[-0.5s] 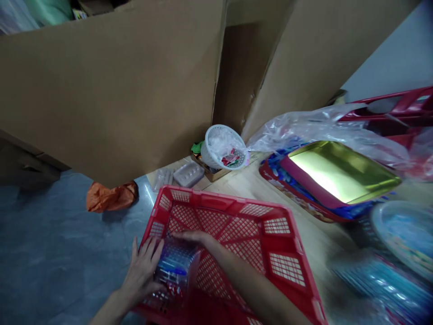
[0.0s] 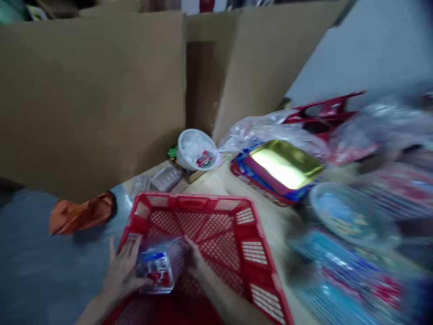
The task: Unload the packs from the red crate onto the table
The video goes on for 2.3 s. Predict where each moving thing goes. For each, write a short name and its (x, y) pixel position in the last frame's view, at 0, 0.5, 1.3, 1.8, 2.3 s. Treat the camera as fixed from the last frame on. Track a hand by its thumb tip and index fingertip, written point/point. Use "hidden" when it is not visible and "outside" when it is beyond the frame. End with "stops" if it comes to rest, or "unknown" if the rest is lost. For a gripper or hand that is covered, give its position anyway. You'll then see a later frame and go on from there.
stack of clear plastic packs with red and blue contents: (161, 265) (231, 241) (284, 225) (284, 222) (289, 223)
right hand: (183, 236)/(173, 245) (278, 235)/(258, 224) (293, 231)/(281, 224) (287, 226)/(279, 225) (288, 272)/(277, 258)

